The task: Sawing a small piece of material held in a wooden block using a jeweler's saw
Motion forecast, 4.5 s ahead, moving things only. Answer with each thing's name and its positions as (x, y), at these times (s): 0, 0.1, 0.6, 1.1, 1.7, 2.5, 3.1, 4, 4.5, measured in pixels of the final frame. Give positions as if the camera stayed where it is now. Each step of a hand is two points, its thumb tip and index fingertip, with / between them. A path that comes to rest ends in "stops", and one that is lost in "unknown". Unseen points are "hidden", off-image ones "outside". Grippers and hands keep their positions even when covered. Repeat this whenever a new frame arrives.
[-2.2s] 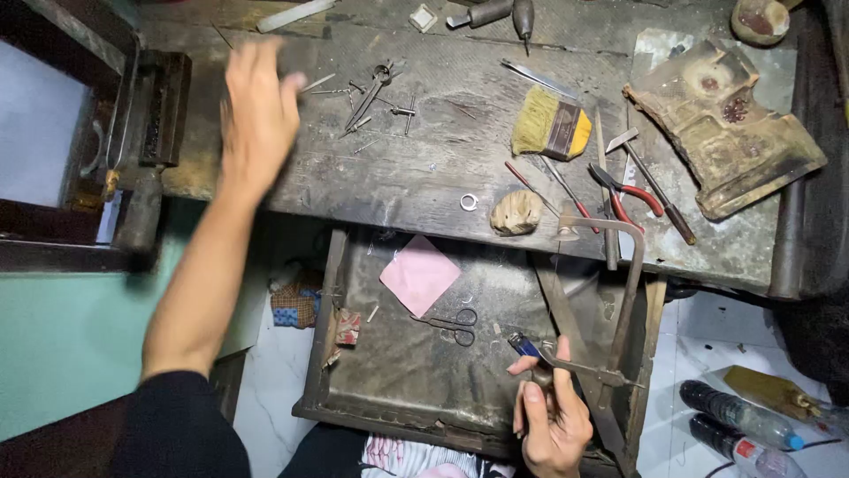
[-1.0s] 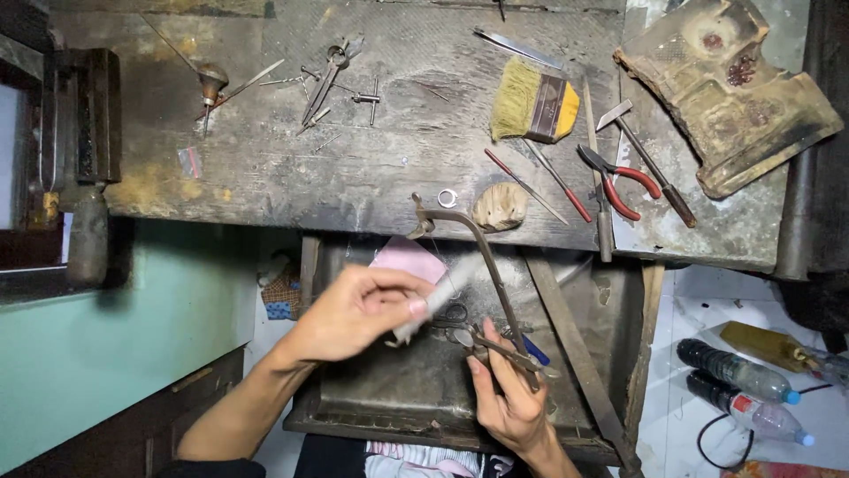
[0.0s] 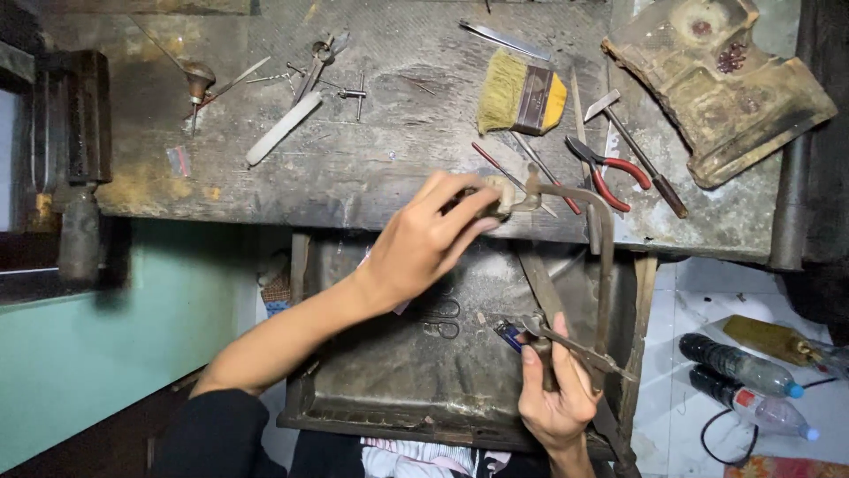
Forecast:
jeweler's saw: (573, 289) (590, 294) (633, 285) (618, 273) (512, 245) (482, 212) (480, 207) stops
small silver ring: (434, 191) (434, 191) (434, 191) (434, 191) (462, 203) stops
left hand: (493, 224)/(496, 192) (496, 207)/(498, 201) (484, 197)/(497, 197) (364, 100)/(349, 96) (458, 205)/(459, 197) (447, 203)/(454, 205) stops
right hand: (529, 347)/(558, 323) (539, 348)/(569, 326) (571, 340)/(604, 312) (558, 335)/(591, 304) (492, 335)/(516, 298) (471, 282)/(478, 260) (466, 277)/(474, 257) stops

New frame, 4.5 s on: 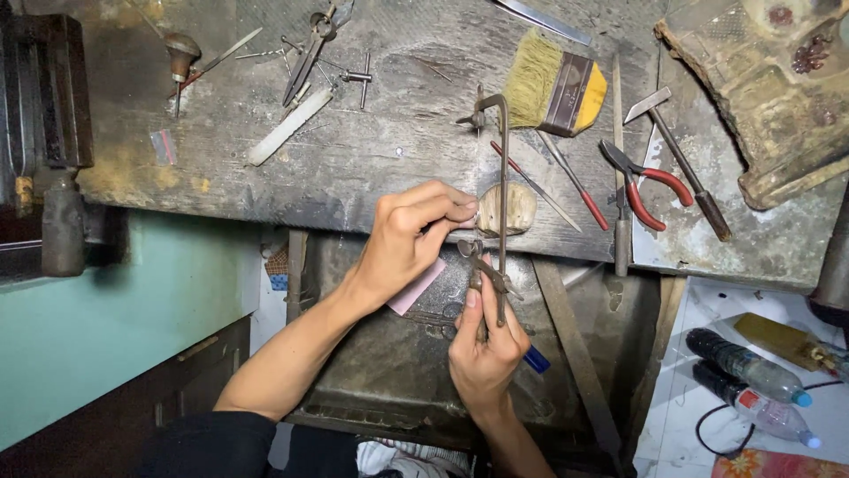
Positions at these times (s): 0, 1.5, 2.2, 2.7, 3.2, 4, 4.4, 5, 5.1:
jeweler's saw: (491, 216) (495, 213) (493, 221) (490, 243) (494, 231) (491, 242) (492, 251) (495, 257) (507, 245)
right hand: (472, 294)/(481, 272) (478, 293)/(485, 270) (475, 303)/(484, 278) (476, 321)/(481, 295) (472, 309)/(484, 284) (472, 321)/(482, 295) (473, 328)/(482, 304) (473, 334)/(485, 310) (484, 320)/(494, 299)

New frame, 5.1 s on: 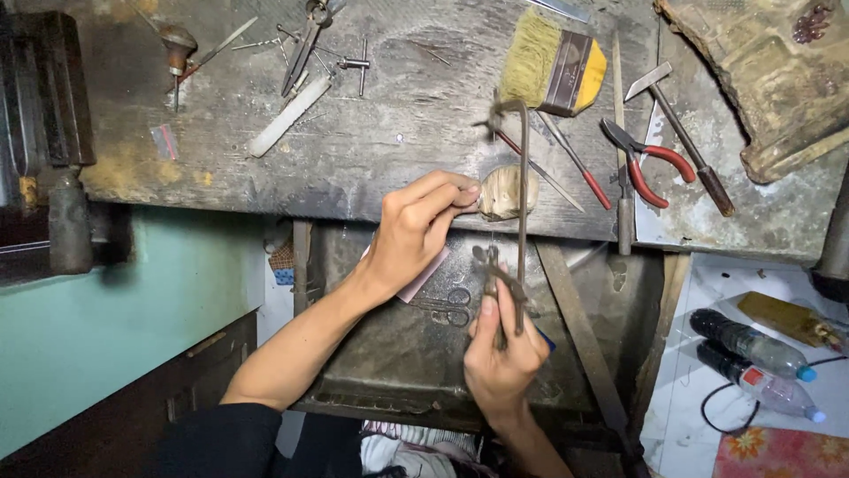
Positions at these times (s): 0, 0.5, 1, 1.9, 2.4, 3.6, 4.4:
jeweler's saw: (509, 227) (496, 202) (490, 201) (483, 201) (476, 203) (473, 241) (470, 221)
right hand: (489, 303)/(497, 281) (484, 281)/(491, 258) (481, 279)/(482, 261) (478, 277)/(489, 259) (485, 281)/(490, 249) (483, 315)/(489, 283) (478, 296)/(487, 264)

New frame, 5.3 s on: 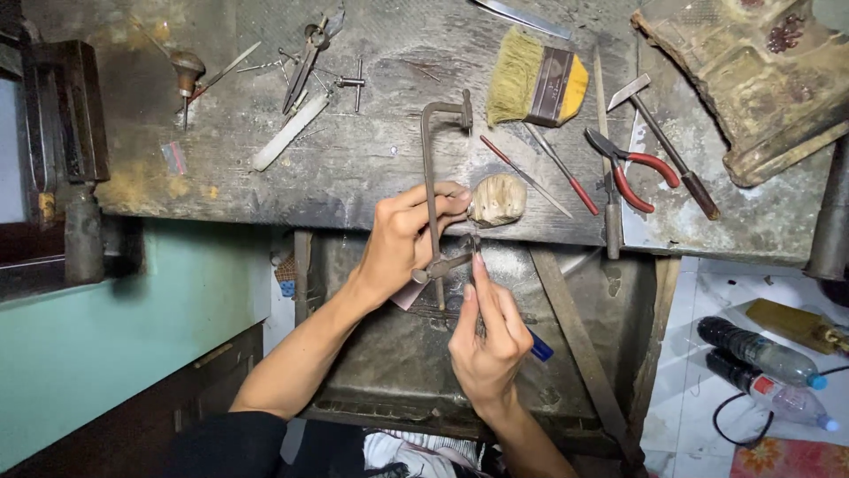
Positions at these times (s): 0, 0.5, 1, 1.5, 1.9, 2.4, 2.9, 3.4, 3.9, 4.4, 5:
jeweler's saw: (451, 220) (449, 215) (451, 220) (463, 245) (465, 249) (474, 261) (477, 245) (479, 247) (478, 254) (475, 229) (521, 247)
right hand: (472, 288)/(477, 260) (469, 282)/(476, 256) (470, 287)/(475, 260) (474, 314)/(480, 285) (479, 321)/(482, 290) (473, 333)/(486, 302) (473, 315)/(483, 289) (475, 318)/(484, 293) (473, 326)/(485, 299) (474, 303)/(485, 275) (508, 330)/(528, 306)

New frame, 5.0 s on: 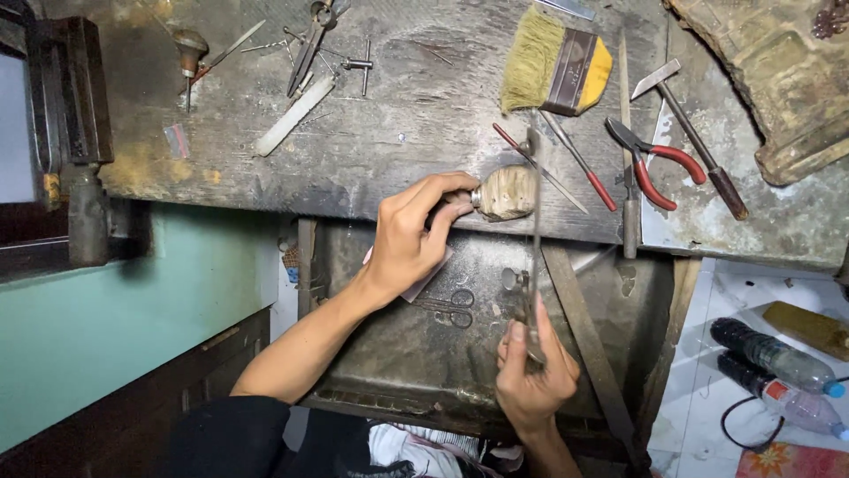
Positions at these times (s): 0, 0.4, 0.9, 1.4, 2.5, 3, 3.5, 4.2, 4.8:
jeweler's saw: (533, 244) (544, 250) (490, 211) (493, 212) (491, 220) (489, 242) (486, 241) (489, 254) (484, 252)
right hand: (515, 329)/(538, 306) (504, 338)/(531, 296) (488, 292)/(500, 266) (486, 290)/(480, 282) (482, 303)/(487, 279) (477, 321)/(479, 302) (470, 323)/(472, 307) (471, 333)/(474, 314) (466, 331)/(466, 327)

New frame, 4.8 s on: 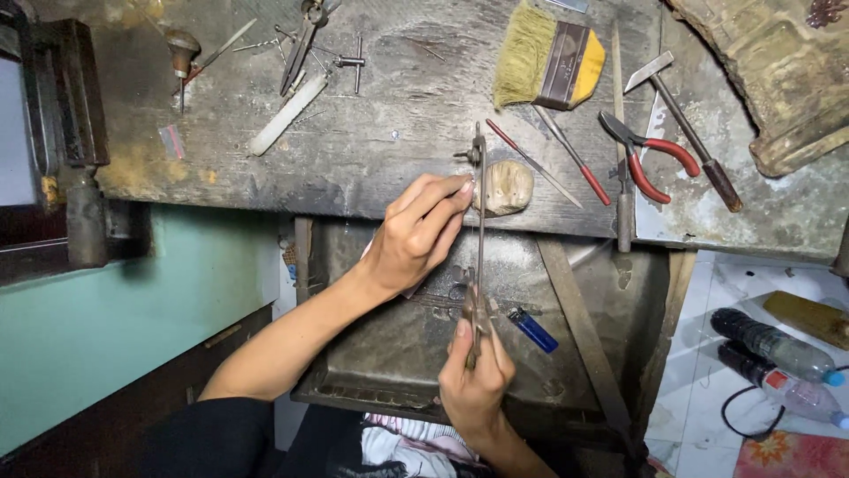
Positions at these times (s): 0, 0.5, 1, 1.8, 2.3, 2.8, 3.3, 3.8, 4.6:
jeweler's saw: (479, 247) (535, 228) (500, 230) (486, 210) (493, 236) (490, 212) (498, 215) (491, 210) (483, 204)
left hand: (464, 209)/(468, 192) (470, 207)/(465, 194) (456, 195)/(456, 195) (457, 195)/(460, 195) (455, 196)/(455, 200) (459, 196)/(454, 202) (457, 197)/(464, 193) stops
right hand: (462, 326)/(462, 322) (497, 320)/(508, 291) (497, 314)/(513, 285) (484, 292)/(496, 269) (485, 313)/(496, 301) (479, 294)/(483, 289) (488, 295)/(483, 306) (484, 288)/(487, 274) (481, 283)/(493, 260)

